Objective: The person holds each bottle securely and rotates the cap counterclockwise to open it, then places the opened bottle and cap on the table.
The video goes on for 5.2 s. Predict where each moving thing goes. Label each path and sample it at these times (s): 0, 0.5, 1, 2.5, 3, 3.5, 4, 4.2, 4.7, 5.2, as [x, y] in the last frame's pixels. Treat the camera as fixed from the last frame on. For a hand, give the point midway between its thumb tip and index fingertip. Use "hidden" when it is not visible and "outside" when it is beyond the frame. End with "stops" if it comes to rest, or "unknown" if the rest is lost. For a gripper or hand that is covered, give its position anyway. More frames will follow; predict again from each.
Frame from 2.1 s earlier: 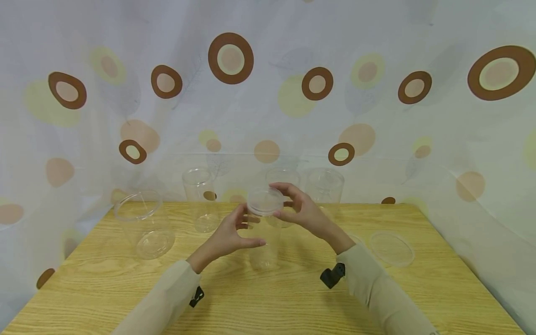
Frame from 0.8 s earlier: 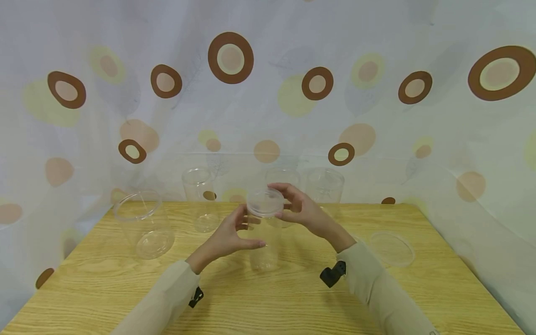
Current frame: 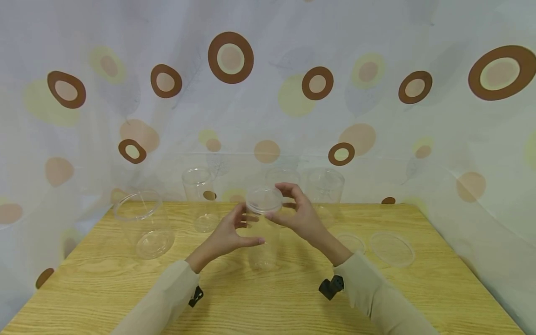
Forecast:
small clear screw cap: [264, 199] [265, 201] [265, 199] [266, 200] [266, 201] [265, 199] [265, 200] [266, 201] [269, 196] [286, 190]
right hand: [277, 199] [278, 198] [279, 198] [278, 199] [278, 197] [278, 199] [276, 198] [277, 197] [280, 192] [296, 188]

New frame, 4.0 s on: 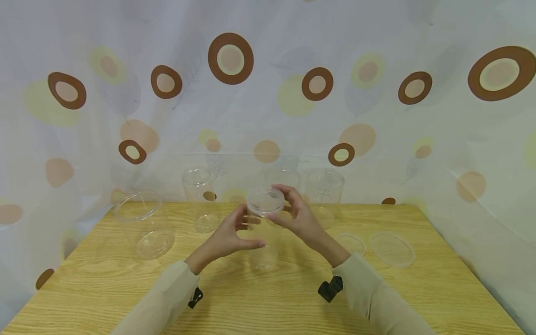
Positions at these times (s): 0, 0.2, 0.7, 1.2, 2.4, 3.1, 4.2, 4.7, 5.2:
narrow clear plastic jar: [265, 237] [265, 238] [265, 238] [256, 235] [202, 229] [185, 228] stops
small clear screw cap: [265, 201] [266, 201] [269, 197] [286, 190] [322, 228] [326, 245] [336, 261] stops
left hand: [268, 221] [268, 222] [268, 223] [260, 223] [208, 219] [193, 220] [192, 221] [190, 219] [183, 215]
right hand: [276, 199] [277, 198] [280, 192] [296, 188] [322, 224] [325, 237] [333, 257] [335, 260] [332, 247]

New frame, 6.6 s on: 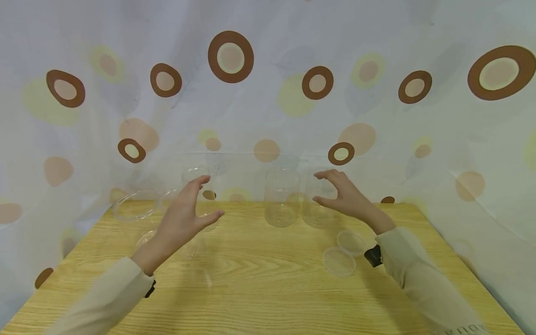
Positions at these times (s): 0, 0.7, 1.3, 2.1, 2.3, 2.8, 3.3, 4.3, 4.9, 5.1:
wide clear plastic jar: [281, 201] [281, 201] [281, 201] [281, 201] [282, 201] [281, 201] [282, 202] [278, 211] [275, 219] [274, 220]
wide clear screw cap: [282, 177] [282, 177] [282, 177] [282, 177] [282, 177] [282, 176] [283, 177] [280, 184] [278, 190] [276, 192]
left hand: [224, 194] [263, 200] [274, 197] [279, 194] [280, 194] [280, 193] [279, 193] [276, 201] [273, 205] [271, 206]
right hand: [318, 187] [303, 178] [297, 177] unknown

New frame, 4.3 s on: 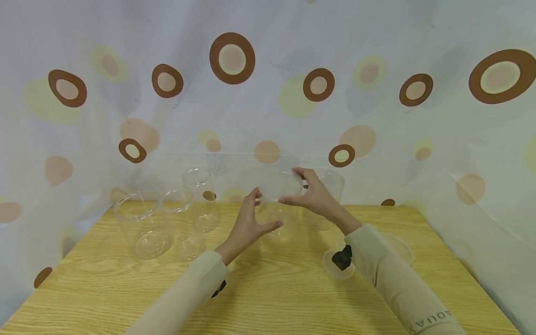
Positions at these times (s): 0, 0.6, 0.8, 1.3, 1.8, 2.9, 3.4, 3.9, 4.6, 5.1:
wide clear plastic jar: [278, 212] [275, 220] [274, 222] [272, 226] [272, 230] [272, 232] stops
wide clear screw cap: [281, 185] [278, 191] [277, 193] [275, 197] [275, 200] stops
left hand: [276, 202] [274, 206] [271, 208] [273, 212] [274, 216] [273, 218] stops
right hand: [292, 182] [289, 189] [288, 190] [285, 195] [285, 197] stops

